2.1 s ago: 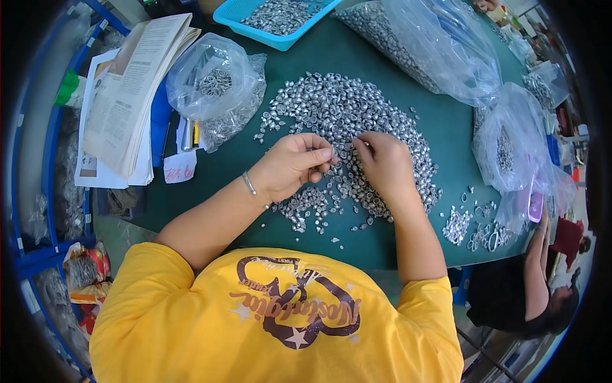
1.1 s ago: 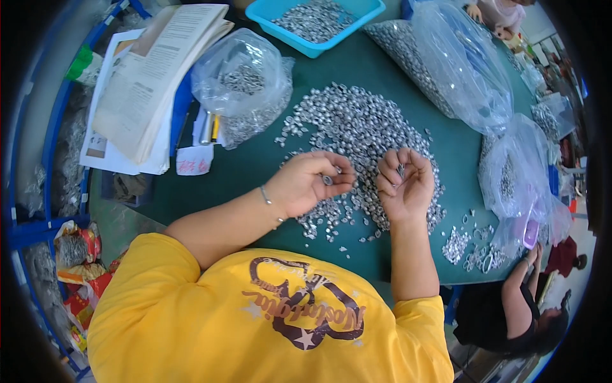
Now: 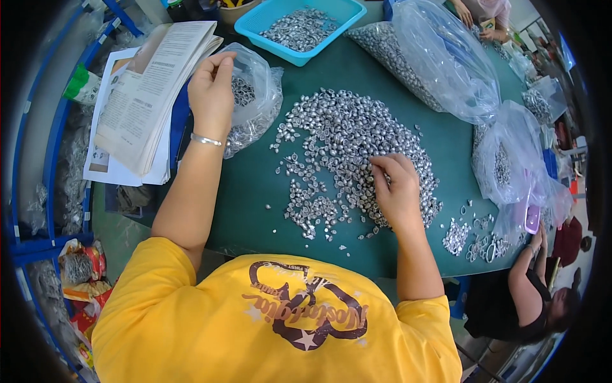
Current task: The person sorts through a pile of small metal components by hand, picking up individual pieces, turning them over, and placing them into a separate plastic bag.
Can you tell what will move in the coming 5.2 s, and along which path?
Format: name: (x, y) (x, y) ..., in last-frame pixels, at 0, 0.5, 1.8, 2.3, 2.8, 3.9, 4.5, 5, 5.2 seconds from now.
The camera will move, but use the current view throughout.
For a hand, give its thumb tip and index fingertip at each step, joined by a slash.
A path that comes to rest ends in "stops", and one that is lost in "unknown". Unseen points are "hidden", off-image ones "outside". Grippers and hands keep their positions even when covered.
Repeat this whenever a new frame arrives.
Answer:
left hand: (227, 60)/(233, 58) (343, 162)/(348, 154) (301, 143)/(308, 138) (310, 149)/(311, 142) (323, 179)/(322, 173) (233, 86)/(235, 77) (297, 170)/(301, 164) (305, 184)/(309, 172) (305, 188)/(319, 176)
right hand: (377, 167)/(377, 162) (364, 163)/(364, 161) (362, 161)/(361, 156) (354, 162)/(351, 158) (336, 179)/(335, 173) (350, 168)/(349, 164) (337, 170)/(333, 164) (332, 186)/(332, 171) (340, 187)/(332, 173)

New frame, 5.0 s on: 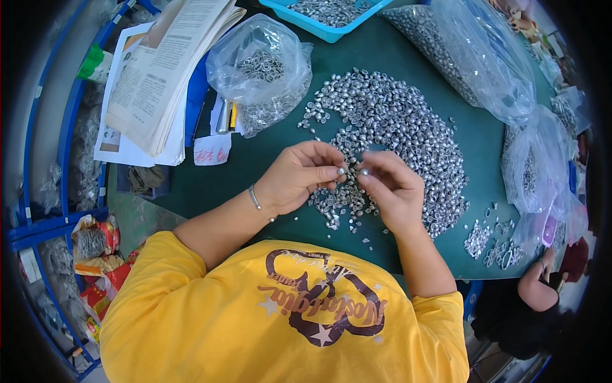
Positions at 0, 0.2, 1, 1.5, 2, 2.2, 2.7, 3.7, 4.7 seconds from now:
handful of silver metal caps: (341, 171) (336, 174) (334, 162) (333, 154) (332, 148) (332, 146) (331, 141) (358, 134) (354, 157)
left hand: (334, 171)/(339, 158) (333, 176)/(349, 164) (341, 141)/(340, 136) (334, 150)/(348, 144) (346, 147)/(346, 139) (348, 148)/(348, 141) (330, 143)/(343, 140) (355, 137)/(358, 140) (348, 160)/(349, 154)
right hand: (363, 176)/(364, 160) (372, 178)/(364, 162) (371, 154)/(373, 149) (406, 167)/(399, 155) (366, 148)/(364, 142) (370, 150)/(369, 145) (401, 152)/(390, 145) (400, 152)/(388, 148) (365, 171)/(368, 165)

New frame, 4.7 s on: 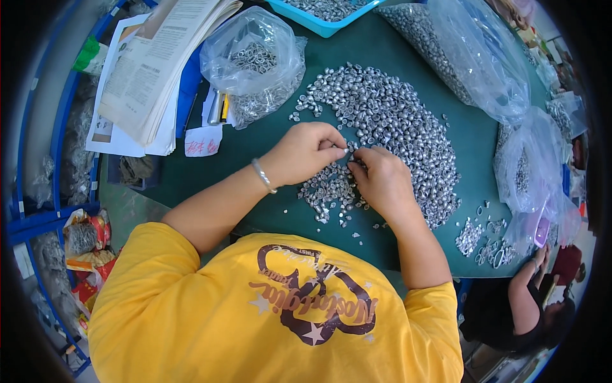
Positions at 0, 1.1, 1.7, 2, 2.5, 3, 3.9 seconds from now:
handful of silver metal caps: (345, 150) (319, 167) (321, 164) (322, 162) (325, 159) hidden hidden
left hand: (339, 153)/(340, 148) (328, 155)/(337, 153) (364, 184)/(367, 179) (357, 178)/(356, 175) (329, 148)/(337, 145) (349, 167)/(349, 162) (336, 139)/(344, 146)
right hand: (356, 165)/(360, 159) (399, 159)/(391, 156) (407, 183)/(398, 182) (384, 180)/(381, 178) (410, 179)/(402, 182) (376, 170)/(377, 167) (416, 176)/(402, 176)

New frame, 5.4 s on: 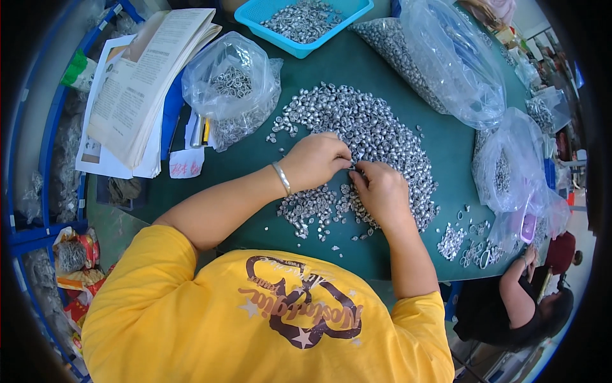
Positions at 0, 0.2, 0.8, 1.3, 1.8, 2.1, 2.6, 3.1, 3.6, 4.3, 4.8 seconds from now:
handful of silver metal caps: hidden (315, 158) (308, 153) (303, 148) (310, 156) (315, 160) (322, 168) (297, 127) (286, 130) (287, 133) (290, 135)
left hand: (348, 164)/(346, 159) (330, 149)/(333, 151) (343, 160)/(342, 156) (313, 127)/(321, 134) (325, 148)/(323, 145) (329, 155)/(328, 150) (332, 158)/(339, 160) (298, 99)/(311, 104) (290, 100)/(298, 106) (293, 105)/(299, 110) (296, 107)/(302, 112)
right hand: (357, 173)/(360, 169) (357, 173)/(360, 171) (355, 176)/(355, 172) (351, 178)/(352, 174) (380, 161)/(374, 163) (354, 164)/(355, 156) (375, 167)/(366, 162) (365, 147)/(365, 143) (363, 144)/(363, 144) (361, 144)/(363, 143) (369, 154)/(363, 151)

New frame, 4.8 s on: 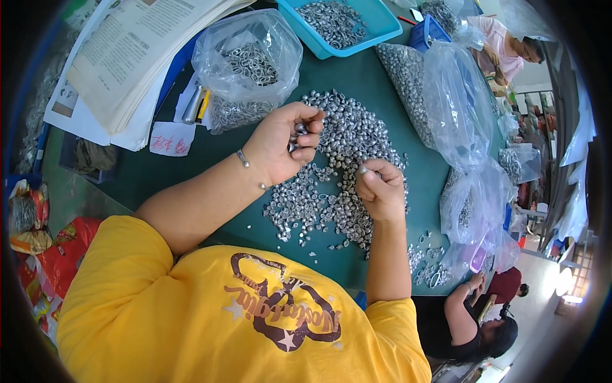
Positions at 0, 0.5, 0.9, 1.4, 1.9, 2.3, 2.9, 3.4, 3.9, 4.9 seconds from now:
handful of silver metal caps: (297, 136) (298, 135) (366, 131) (438, 132) (485, 136) hidden hidden hidden hidden hidden
small metal ring: hidden hidden hidden hidden hidden hidden hidden (333, 205) (308, 143) hidden
right hand: (365, 173)/(361, 168) (347, 154)/(350, 151) (374, 169)/(366, 168) (330, 156)/(308, 152) (508, 128)/(492, 132) (495, 120)/(494, 110) (334, 196)/(330, 193) (336, 212)/(342, 211) (352, 238)/(355, 236) (322, 232)/(325, 228)

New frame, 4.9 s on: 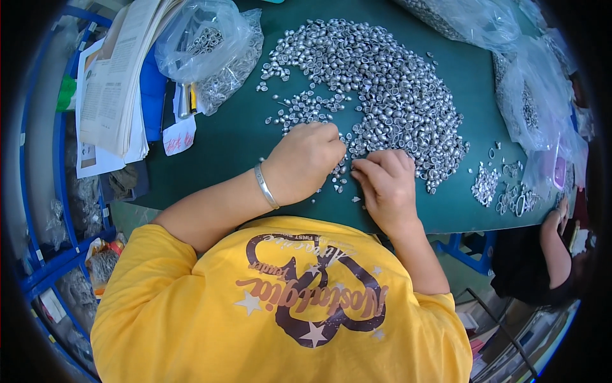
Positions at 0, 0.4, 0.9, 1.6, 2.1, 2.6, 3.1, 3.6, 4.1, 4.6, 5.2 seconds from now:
few silver metal caps: hidden (338, 149) (312, 129) (309, 126) (315, 131) (321, 136) (327, 141) (318, 126) hidden hidden hidden
left hand: (334, 158)/(337, 156) (332, 148)/(337, 143) (334, 144)/(334, 136) (330, 140)/(331, 133) (331, 151)/(328, 144) (310, 141)/(317, 132) (318, 141)/(327, 129) (332, 131)/(333, 126) (306, 104)/(309, 103) (326, 126)/(323, 121) (332, 126)/(334, 121)
right hand: (361, 173)/(361, 166) (381, 168)/(377, 161) (368, 168)/(370, 164) (360, 160)/(362, 157) (400, 132)/(398, 128) (571, 83)/(571, 85) (418, 124)/(409, 115) (360, 151)/(362, 147) (345, 143)/(349, 141) (348, 132)/(347, 127) (360, 139)/(357, 133)

